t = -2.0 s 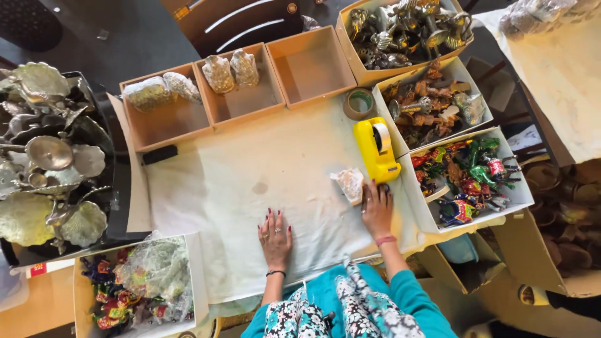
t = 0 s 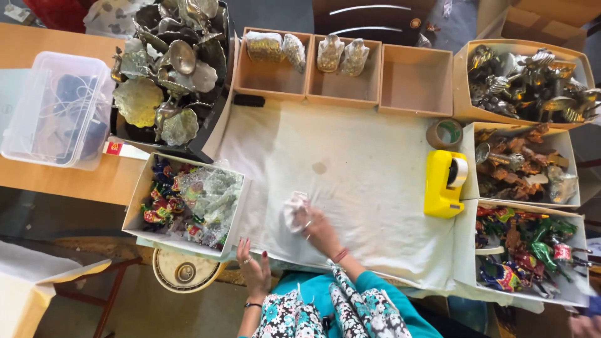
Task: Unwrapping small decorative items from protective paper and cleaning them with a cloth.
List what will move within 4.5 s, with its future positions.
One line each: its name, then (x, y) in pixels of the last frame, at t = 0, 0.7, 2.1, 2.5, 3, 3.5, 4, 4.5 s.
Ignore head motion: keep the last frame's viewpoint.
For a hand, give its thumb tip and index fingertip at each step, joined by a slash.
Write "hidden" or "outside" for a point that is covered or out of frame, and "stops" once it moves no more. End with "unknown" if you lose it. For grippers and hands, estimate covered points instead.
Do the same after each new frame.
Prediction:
white cleaning cloth: (296, 212) (291, 257) (317, 206) (350, 189) (345, 194) (352, 192) (354, 192) (356, 194)
small metal candlestick: hidden hidden (318, 199) (316, 183) (334, 193) (339, 195) (344, 204) (348, 205)
left hand: (266, 250)/(247, 237) (284, 239)/(273, 226) (311, 195)/(328, 202) (324, 189)/(326, 190) (334, 201)/(328, 196) (342, 206)/(338, 198) (347, 214)/(344, 217) (344, 217)/(343, 206)
right hand: (306, 230)/(297, 219) (298, 253)/(292, 246) (331, 214)/(322, 203) (360, 193)/(359, 189) (339, 199)/(341, 189) (346, 189)/(347, 185) (352, 190)/(349, 185) (357, 189)/(357, 198)

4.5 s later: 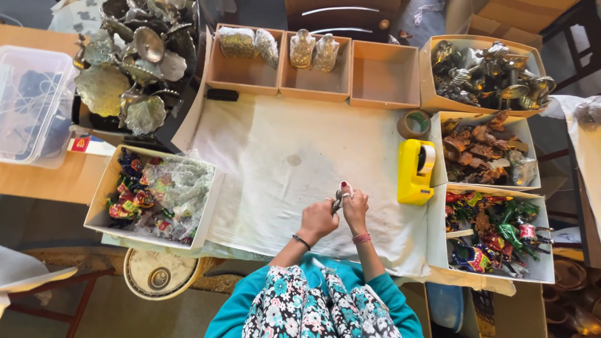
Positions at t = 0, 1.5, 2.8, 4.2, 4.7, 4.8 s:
white cleaning cloth: (345, 191) (343, 184) (368, 180) (342, 202) (352, 189) (355, 186)
small metal candlestick: (337, 201) (332, 200) (318, 195) (319, 201) (332, 197) (335, 197)
left hand: (333, 212)/(332, 202) (339, 205)/(326, 189) (309, 191)/(314, 201) (310, 192)/(306, 193) (325, 198)/(320, 193) (330, 203)/(326, 197)
right hand: (345, 184)/(346, 194) (346, 185)/(341, 184) (377, 184)/(379, 179) (335, 204)/(336, 202) (358, 190)/(355, 192) (365, 187)/(357, 187)

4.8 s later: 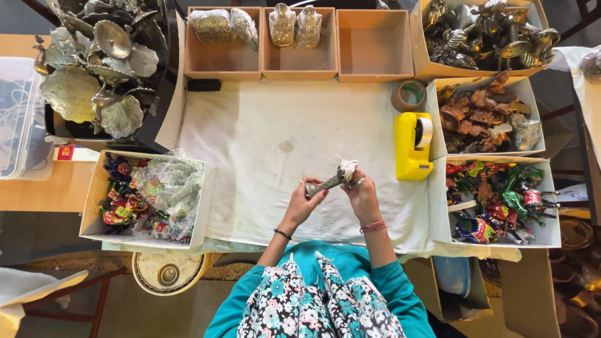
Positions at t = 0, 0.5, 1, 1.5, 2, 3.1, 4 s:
white cleaning cloth: (348, 170) (346, 172) (316, 186) (318, 187) (322, 185) (332, 179) (336, 181)
small metal candlestick: (328, 183) (307, 175) (321, 175) (318, 174) (329, 173) (319, 173) (344, 182)
left hand: (323, 190)/(318, 183) (298, 179)/(312, 188) (316, 185)/(312, 188) (309, 182)/(325, 189) (304, 181)/(327, 197) (311, 187)/(316, 187) (321, 192)/(327, 206)
right hand: (358, 170)/(350, 170) (356, 175)/(352, 172) (334, 181)/(327, 182) (324, 190)/(318, 188) (324, 183)/(317, 178) (348, 177)/(332, 172) (348, 177)/(341, 173)

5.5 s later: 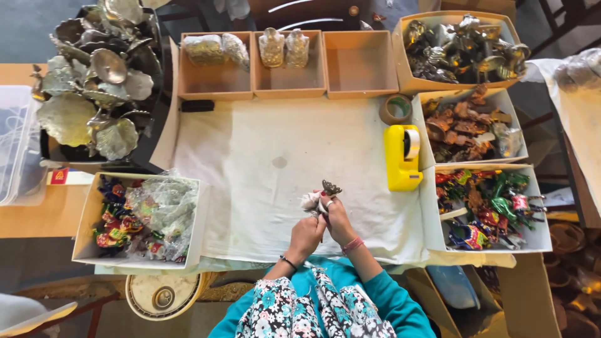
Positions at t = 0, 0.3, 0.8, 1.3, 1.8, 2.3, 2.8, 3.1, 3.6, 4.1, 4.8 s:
white cleaning cloth: (313, 202) (309, 197) (314, 196) (314, 196) (313, 210) (311, 225) (304, 214) (346, 192) (339, 209) (348, 200) (340, 194)
small metal candlestick: (326, 197) (321, 191) (323, 200) (322, 192) (307, 196) (310, 209) (300, 208) (304, 197) (325, 197) (333, 207) (316, 204)
left hand: (321, 212)/(319, 231) (318, 206)/(319, 225) (324, 214)/(325, 233) (315, 207)/(314, 224) (321, 187)/(306, 179) (318, 194)/(318, 190) (301, 189)/(295, 194) (295, 178)/(292, 182) (320, 202)/(312, 197) (327, 201)/(317, 200) (304, 200)/(306, 207)
right hand: (323, 194)/(315, 193) (324, 194)/(316, 195) (336, 187)/(316, 190) (327, 193)/(318, 192) (308, 213)/(309, 209) (314, 219)/(304, 216) (308, 219)/(308, 206) (351, 190)/(343, 193) (345, 194)/(337, 195) (350, 193)/(350, 199) (352, 203)/(345, 197)

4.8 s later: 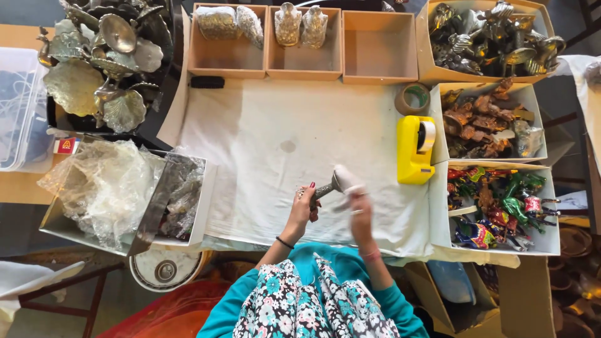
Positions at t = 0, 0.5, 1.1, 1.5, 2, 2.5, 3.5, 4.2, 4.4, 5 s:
white cleaning cloth: (348, 183) (354, 198) (381, 202) (341, 194) (327, 213) (342, 205) (344, 203) (339, 206) (342, 200) (348, 207)
small metal candlestick: (323, 191) (337, 198) (317, 203) (319, 207) (317, 215) (321, 210) (323, 214) (321, 215) (324, 205) (326, 217)
left hand: (311, 186)/(312, 193) (336, 207)/(325, 198) (308, 194)/(311, 208) (311, 197)/(312, 213) (313, 202)/(314, 209) (312, 204)/(306, 201) (308, 196)/(316, 208) (310, 196)/(319, 216) (315, 198)/(315, 210) (306, 196)/(326, 217)
right hand: (360, 193)/(353, 186) (354, 192)/(361, 183) (381, 210)/(390, 206) (345, 212)/(346, 194) (336, 216)/(333, 207) (343, 203)/(336, 199) (343, 204)/(339, 208) (341, 205)/(336, 208) (346, 194)/(338, 202) (352, 200)/(344, 204)

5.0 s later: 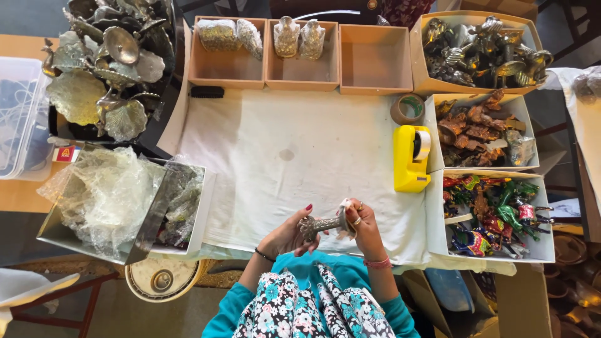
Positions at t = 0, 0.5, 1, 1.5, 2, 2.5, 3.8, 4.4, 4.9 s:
white cleaning cloth: (347, 214) (347, 215) (339, 215) (339, 207) (338, 187) (345, 190) (331, 195) (334, 198) (336, 200)
small metal candlestick: (326, 224) (330, 212) (323, 213) (321, 249) (323, 201) (332, 222) (319, 214) (315, 213) (324, 218)
left hand: (306, 204)/(325, 224) (324, 224)/(320, 207) (316, 222)/(313, 211) (305, 257)/(319, 259) (325, 213)/(317, 204) (328, 230)/(333, 233) (321, 220)/(315, 212) (304, 208)/(317, 218) (328, 225)/(323, 216)
right hand: (351, 207)/(343, 211) (354, 202)/(345, 203) (342, 202)/(336, 205) (343, 199)/(338, 200) (341, 195)/(337, 188) (341, 193)/(350, 203) (336, 202)/(337, 185) (337, 206)/(340, 196) (341, 201)/(343, 193)

